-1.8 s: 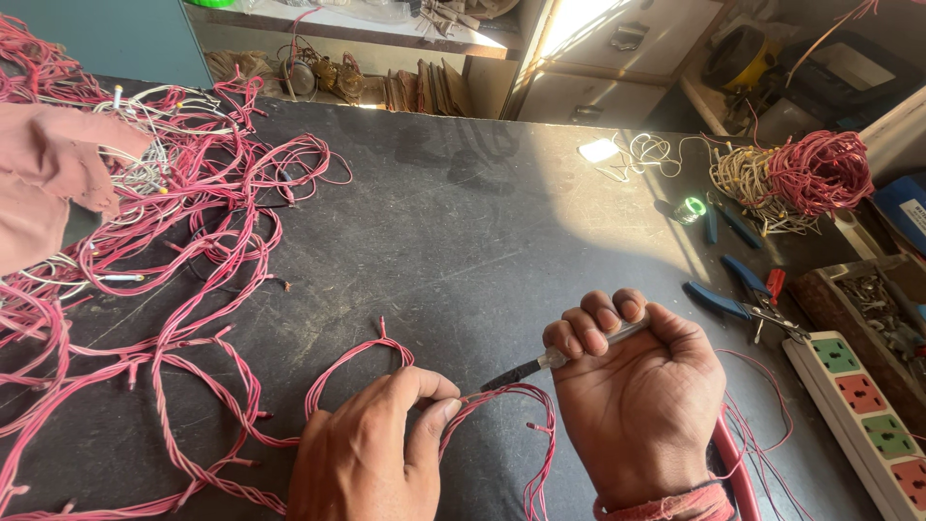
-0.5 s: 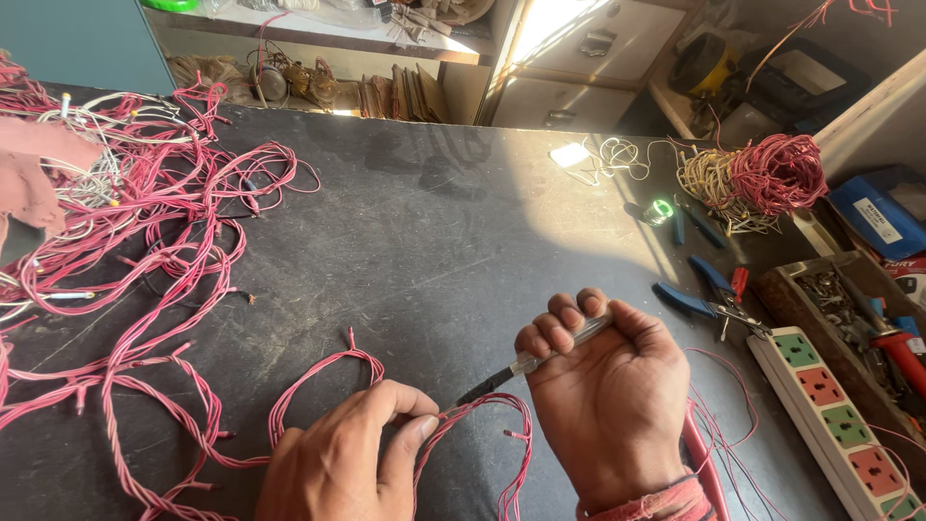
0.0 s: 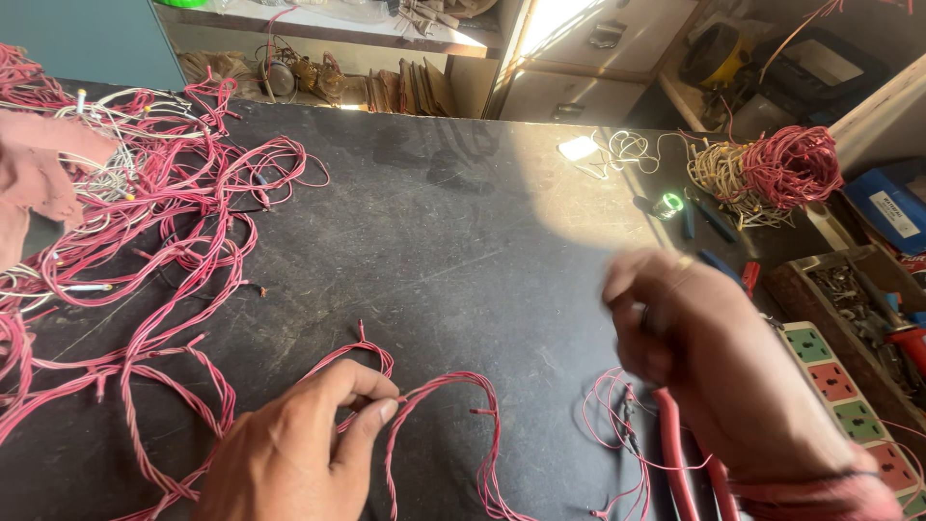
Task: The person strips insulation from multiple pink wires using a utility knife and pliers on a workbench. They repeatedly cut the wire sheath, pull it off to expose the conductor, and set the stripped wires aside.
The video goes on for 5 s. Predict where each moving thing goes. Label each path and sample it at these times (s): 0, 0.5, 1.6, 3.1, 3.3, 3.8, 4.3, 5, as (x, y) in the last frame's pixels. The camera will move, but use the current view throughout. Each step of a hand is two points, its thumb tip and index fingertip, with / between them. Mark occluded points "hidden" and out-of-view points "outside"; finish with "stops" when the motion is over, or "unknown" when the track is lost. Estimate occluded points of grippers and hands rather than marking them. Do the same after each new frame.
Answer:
slim knife with clear handle and dark blade: (637, 316) (548, 431) (538, 402) (548, 394) (553, 396) (571, 391) (566, 385) (557, 386)
twisted pink wire string: (408, 398) (352, 358) (397, 360) (396, 356) (398, 355) (411, 346) (414, 346) (428, 345)
left hand: (384, 407)/(375, 389) (318, 398)/(311, 369) (448, 468)/(435, 443) (435, 409)/(429, 413) (437, 411)/(436, 412) (440, 417)/(440, 420) (435, 409)/(444, 416) (442, 405)/(446, 418)
right hand: (641, 279)/(616, 299) (525, 506)/(538, 482) (499, 454)/(514, 441) (482, 427)/(476, 412) (483, 432)/(479, 419) (491, 429)/(487, 416) (485, 427)/(476, 413) (493, 420)/(485, 412)

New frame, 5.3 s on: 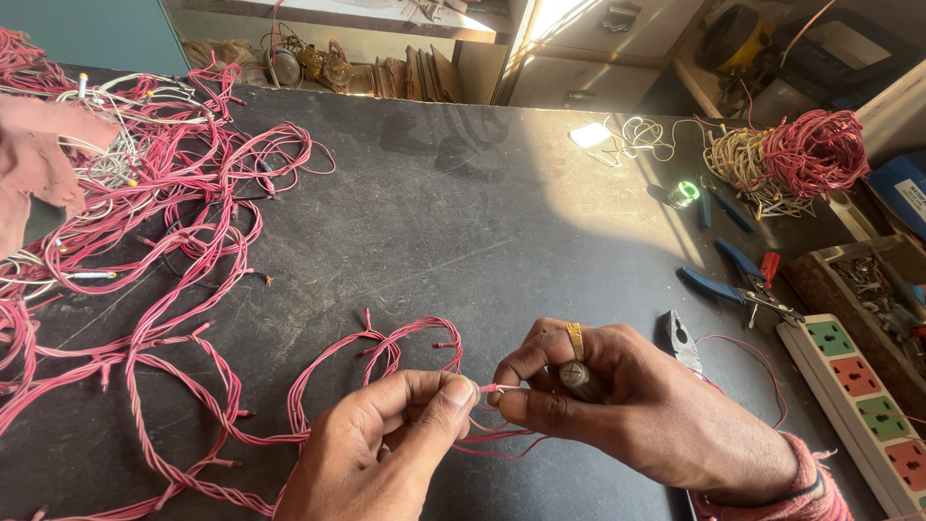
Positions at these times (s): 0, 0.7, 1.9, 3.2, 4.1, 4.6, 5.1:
slim knife with clear handle and dark blade: (577, 376) (580, 381) (582, 378) (579, 385) (580, 374) (591, 370) (624, 359)
left hand: (462, 392)/(467, 407) (455, 389)/(466, 407) (459, 389)/(458, 401) (466, 386)/(466, 387) (470, 375)/(459, 390) (436, 360)/(439, 358) (479, 417)/(433, 345)
right hand: (513, 409)/(504, 401) (512, 412)/(513, 409) (517, 413)/(520, 415) (507, 418)/(506, 417) (505, 426)/(507, 413) (521, 407)/(530, 395) (552, 383)/(552, 378)

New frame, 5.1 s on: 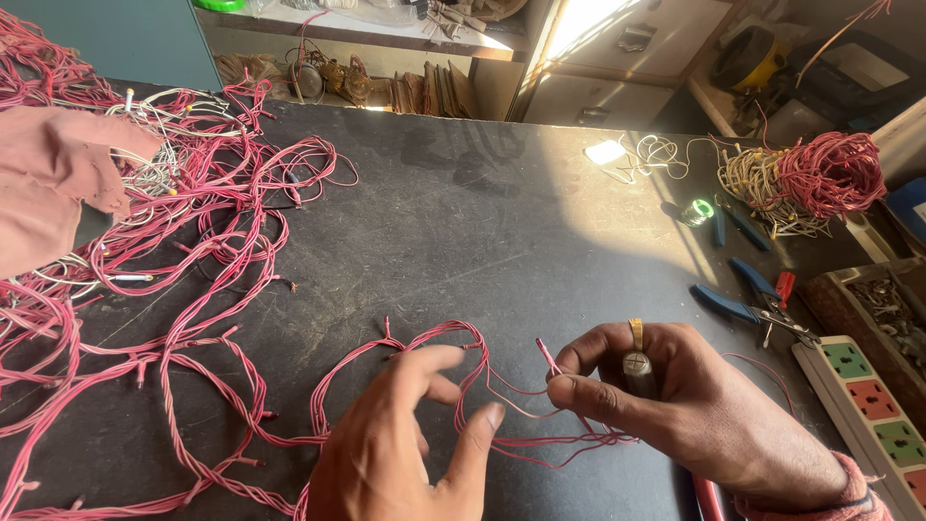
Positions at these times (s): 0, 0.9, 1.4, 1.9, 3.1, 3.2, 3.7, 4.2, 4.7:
twisted pink wire string: (475, 336) (477, 337) (481, 347) (482, 360) (479, 351) (478, 356) (479, 354) (479, 354) (486, 362)
left hand: (493, 424)/(448, 352) (514, 431)/(498, 385) (488, 451)/(492, 388) (493, 427)/(483, 397) (478, 407)/(472, 372) (472, 412)/(462, 384) (503, 410)/(498, 400) (501, 405)/(502, 380) (510, 416)/(501, 395)
right hand: (566, 392)/(565, 387) (551, 387)/(563, 389) (553, 389)/(559, 392) (556, 392)/(566, 391) (561, 399)/(562, 407) (565, 396)/(565, 403) (567, 388)/(571, 403) (577, 388)/(571, 400) (558, 394)/(578, 375)

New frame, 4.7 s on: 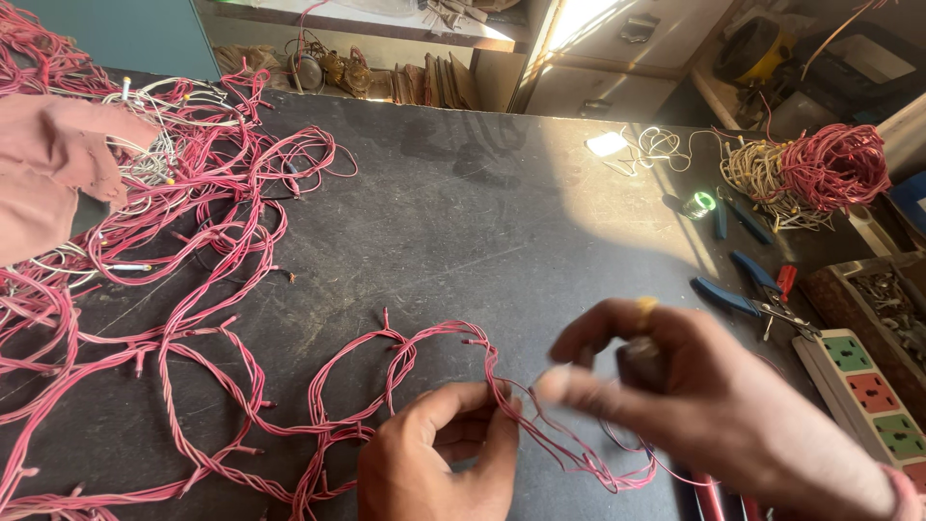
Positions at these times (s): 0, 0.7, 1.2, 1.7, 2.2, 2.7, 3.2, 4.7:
slim knife with clear handle and dark blade: (639, 359) (607, 379) (567, 424) (566, 376) (582, 365) (599, 365) (595, 368) (567, 331)
twisted pink wire string: (488, 355) (478, 357) (475, 364) (479, 359) (482, 344) (463, 347) (476, 356) (454, 407)
left hand: (512, 408)/(502, 387) (495, 409)/(471, 389) (485, 402)/(476, 406) (500, 419)/(491, 413) (434, 376)/(411, 336) (423, 391)/(409, 343) (453, 405)/(455, 330) (430, 417)/(424, 406)
right hand: (560, 387)/(580, 367) (539, 422)/(554, 409) (500, 464)/(490, 445) (497, 395)/(510, 399) (528, 380)/(512, 370) (549, 379)/(536, 375) (540, 378)/(528, 367) (544, 345)/(514, 338)

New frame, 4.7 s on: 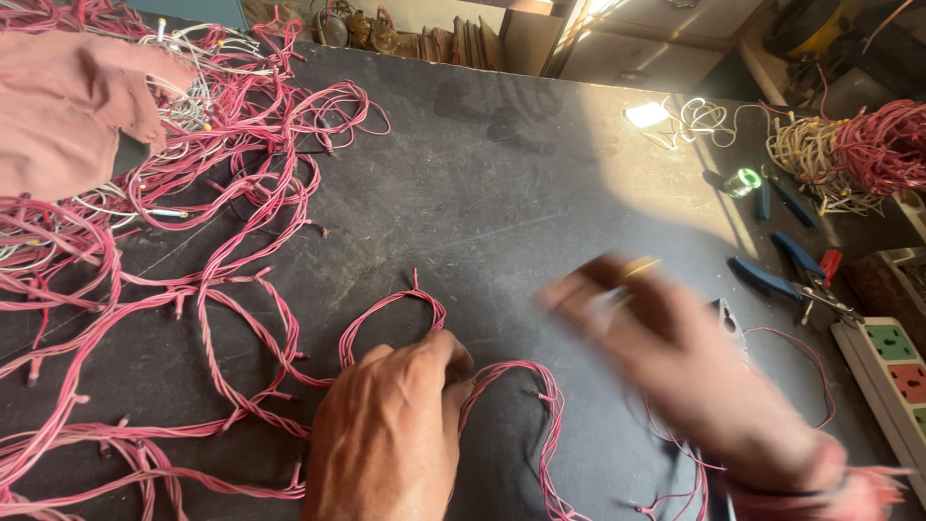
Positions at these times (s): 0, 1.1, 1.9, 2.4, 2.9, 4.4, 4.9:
slim knife with clear handle and dark blade: (611, 304) (547, 357) (528, 360) (533, 358) (541, 354) stops
twisted pink wire string: (485, 376) (477, 390) stops
left hand: (460, 385)/(454, 374) (452, 389)/(448, 379) (446, 391)/(447, 383) (448, 391)/(449, 387) (448, 406)/(451, 387) (439, 395)/(440, 390) (439, 394)/(441, 388)
right hand: (587, 316)/(552, 309) (669, 296)/(626, 320) (654, 301)/(610, 328) (661, 303)/(614, 327) (650, 294)/(586, 299) (659, 288)/(619, 303) (652, 288)/(614, 308)

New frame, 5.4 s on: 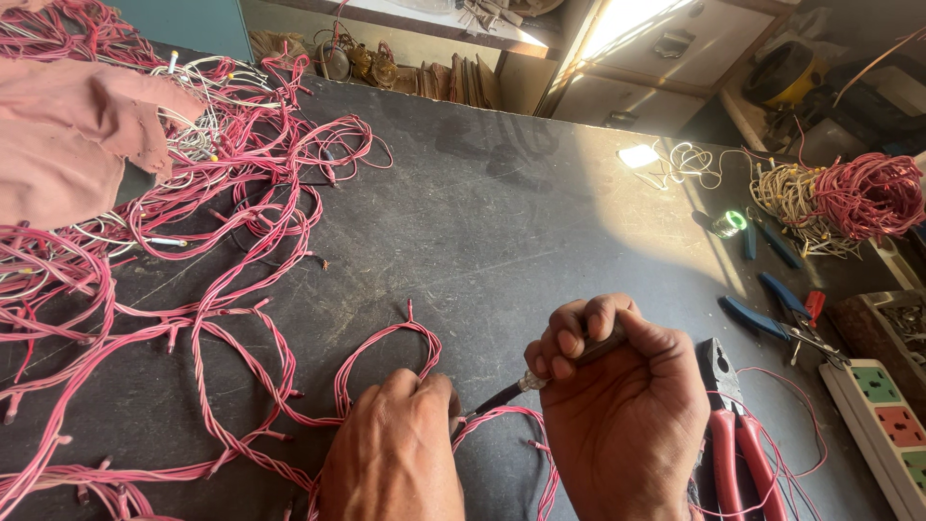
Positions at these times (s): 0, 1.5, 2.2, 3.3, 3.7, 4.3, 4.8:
slim knife with clear handle and dark blade: (534, 379) (604, 342) (600, 372) (610, 375) (613, 377) (701, 352) (663, 428)
twisted pink wire string: (470, 421) (472, 409) (490, 374) (496, 378) (498, 378) (459, 364) (425, 337)
left hand: (438, 422)/(436, 412) (433, 419)/(442, 404) (466, 374)/(460, 357) (472, 371)/(443, 357) (472, 372)/(442, 357) (425, 363)/(404, 340) (380, 348)/(360, 326)
right hand: (640, 320)/(603, 334) (730, 287)/(693, 304) (529, 371)/(519, 351) (531, 384)/(525, 371) (531, 385)/(523, 372) (604, 344)/(594, 341) (602, 467)/(595, 456)

